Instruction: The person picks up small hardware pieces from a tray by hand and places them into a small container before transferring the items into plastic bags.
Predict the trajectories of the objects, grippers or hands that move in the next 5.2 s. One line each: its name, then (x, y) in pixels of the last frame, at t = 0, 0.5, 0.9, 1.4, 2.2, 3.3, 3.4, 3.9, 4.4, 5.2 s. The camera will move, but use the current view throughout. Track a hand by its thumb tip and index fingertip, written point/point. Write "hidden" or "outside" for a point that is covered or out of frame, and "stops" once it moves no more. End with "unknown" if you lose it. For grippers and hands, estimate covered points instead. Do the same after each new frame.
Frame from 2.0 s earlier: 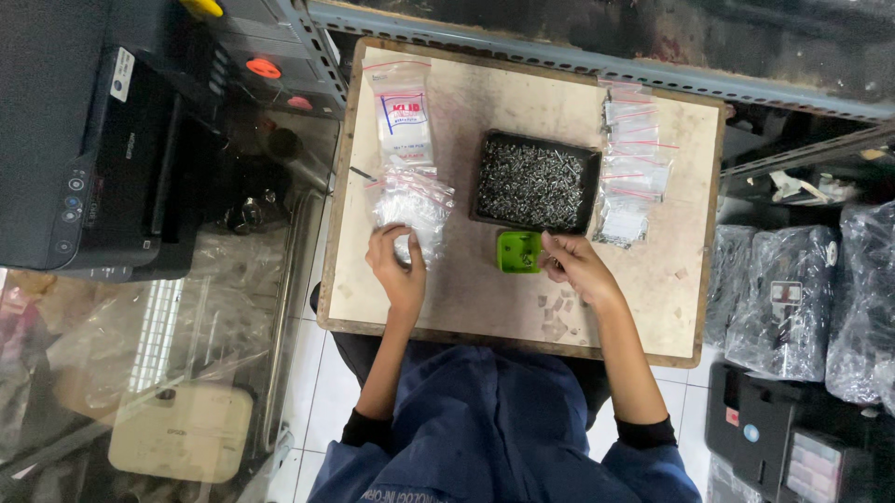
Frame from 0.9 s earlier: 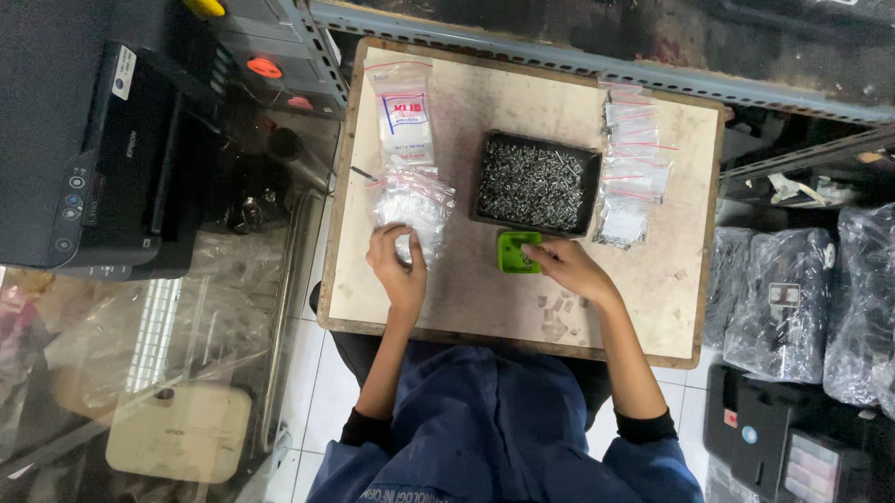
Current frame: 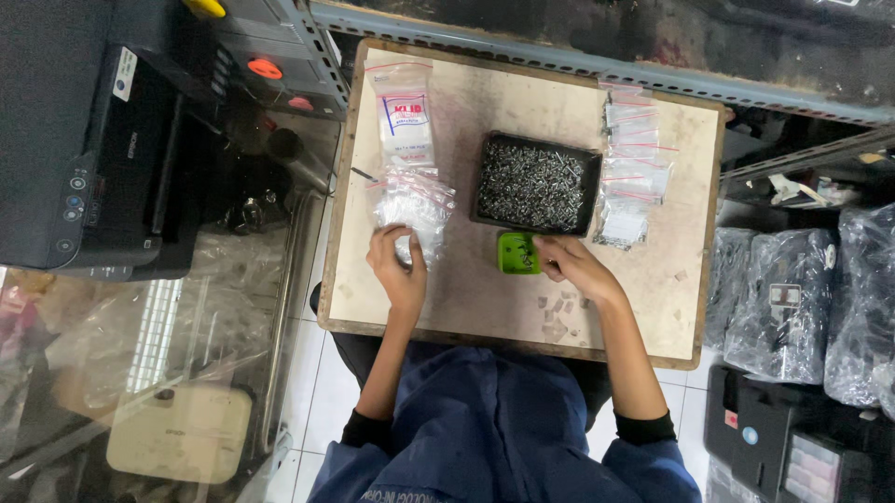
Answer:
right hand: (535, 236)/(548, 266) (540, 228)/(553, 270) (550, 238)/(549, 254) (535, 235)/(543, 265) (539, 243)/(544, 266) (539, 249)/(530, 246) stops

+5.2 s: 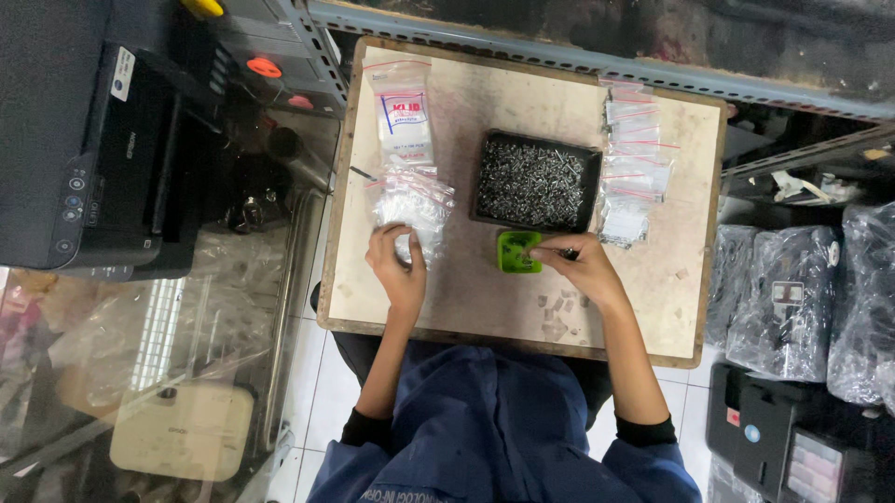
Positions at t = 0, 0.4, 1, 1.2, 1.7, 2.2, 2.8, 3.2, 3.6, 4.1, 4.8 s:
handful of small metal screws: (569, 254) (566, 255) (561, 256) (554, 257) (547, 260) (549, 248) (552, 241) (547, 249) hidden hidden hidden
right hand: (529, 251)/(528, 250) (546, 247)/(527, 245) (547, 232)/(531, 227) (552, 234)/(544, 221) (541, 232)/(527, 235) (551, 224)/(538, 231) (554, 225)/(544, 227) (546, 232)/(529, 226) (533, 235)/(536, 264) (532, 243)/(542, 272) (535, 232)/(546, 263)

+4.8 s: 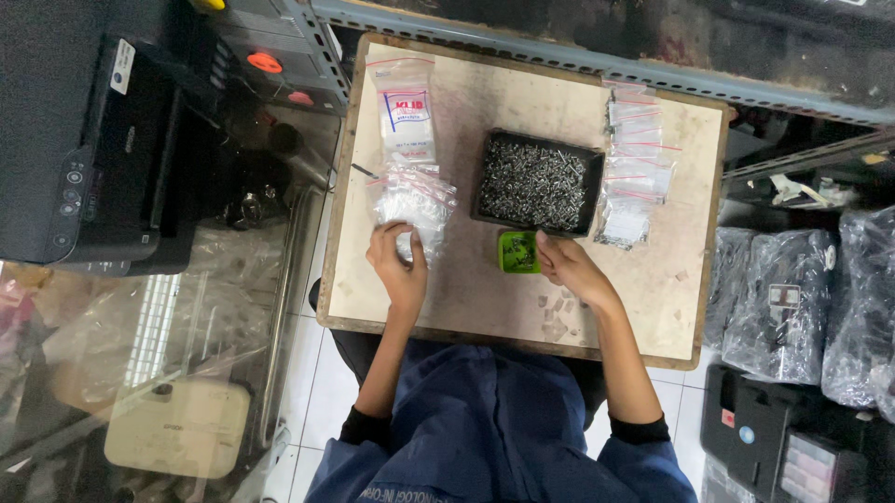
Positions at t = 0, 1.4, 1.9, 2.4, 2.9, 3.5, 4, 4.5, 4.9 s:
left hand: (417, 234)/(413, 231) (545, 277)/(506, 228) (543, 276)/(508, 230) (545, 277)/(508, 232) (542, 280)/(509, 232) (542, 277)/(508, 231) (543, 291)/(520, 238) stops
right hand: (537, 232)/(547, 263) (548, 231)/(554, 260) (537, 248)/(553, 276) (541, 249)/(542, 263) (536, 247)/(548, 271) (555, 229)/(557, 234) (566, 249)/(543, 230) (543, 248)/(545, 265) (539, 261)/(554, 280)

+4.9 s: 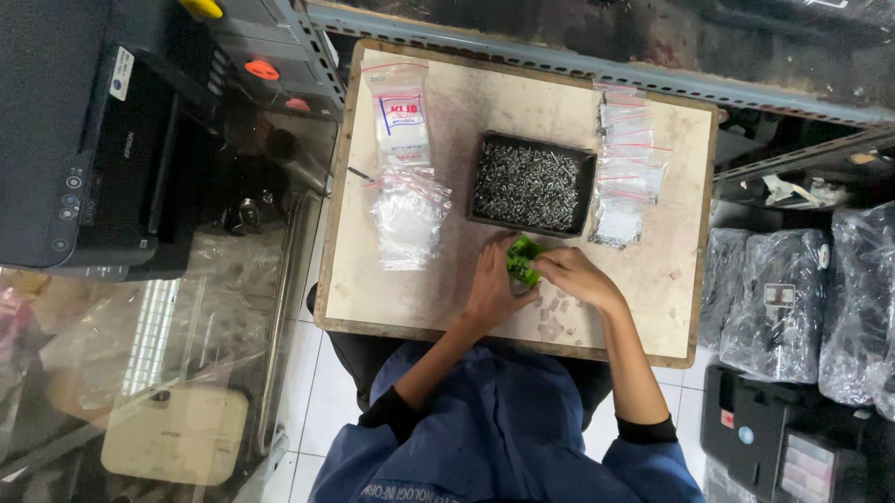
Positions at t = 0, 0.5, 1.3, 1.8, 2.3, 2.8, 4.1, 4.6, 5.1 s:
right hand: (535, 261)/(550, 280) (536, 246)/(554, 281) (544, 240)/(549, 271) (548, 245)/(551, 266) (547, 239)/(543, 254) (553, 234)/(545, 250) (549, 249)/(541, 251) (551, 253)/(535, 249) (548, 246)/(534, 250)

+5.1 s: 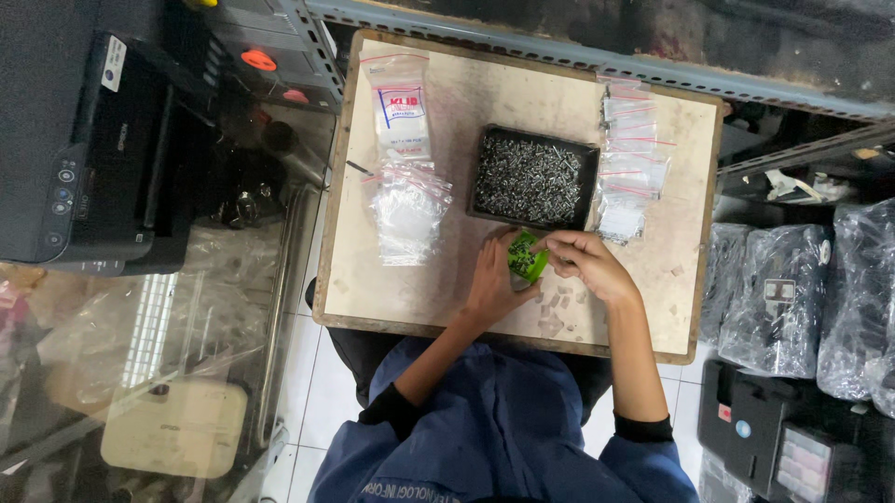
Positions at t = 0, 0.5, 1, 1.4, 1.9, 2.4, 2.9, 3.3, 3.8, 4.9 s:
right hand: (550, 242)/(536, 247) (542, 239)/(547, 265) (553, 230)/(544, 247) (554, 234)/(539, 234) (552, 246)/(534, 239) (544, 243)/(534, 237) (536, 255)/(536, 243) (568, 228)/(549, 221) (565, 225)/(553, 231) (552, 248)/(540, 226)

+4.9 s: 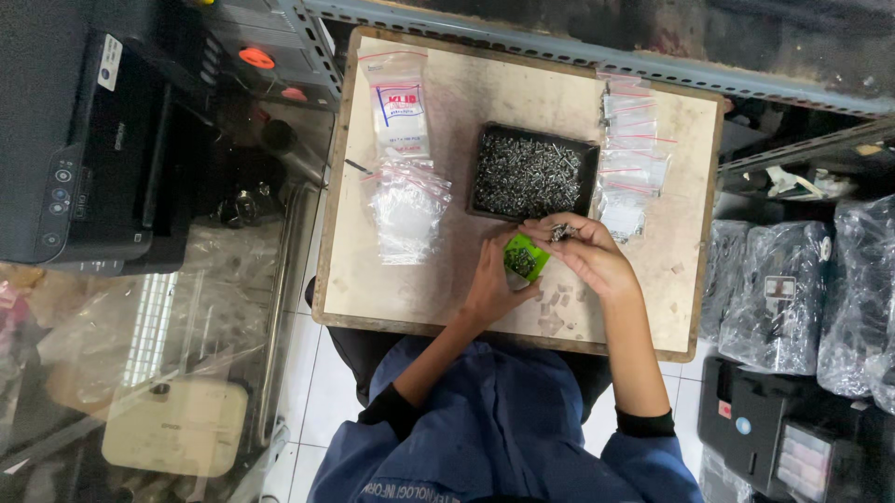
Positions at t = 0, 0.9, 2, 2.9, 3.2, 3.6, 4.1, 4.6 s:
handful of small metal screws: (562, 232) (565, 230) (575, 188) hidden hidden hidden hidden hidden
small clear zip bag: hidden hidden hidden hidden hidden (430, 212) (424, 213) (454, 253)
left hand: (539, 278)/(516, 233) (539, 279)/(517, 233) (546, 282)/(518, 231) (540, 288)/(516, 231) (541, 280)/(512, 228) (465, 218)/(421, 196) (447, 218)/(406, 193) (429, 220)/(452, 218)
right hand: (552, 247)/(540, 224) (557, 232)/(545, 223) (582, 189)/(573, 163) (537, 232)/(529, 244) (565, 195)/(548, 207) (557, 201)/(544, 183) (559, 198)/(550, 187) (520, 280)/(555, 233)

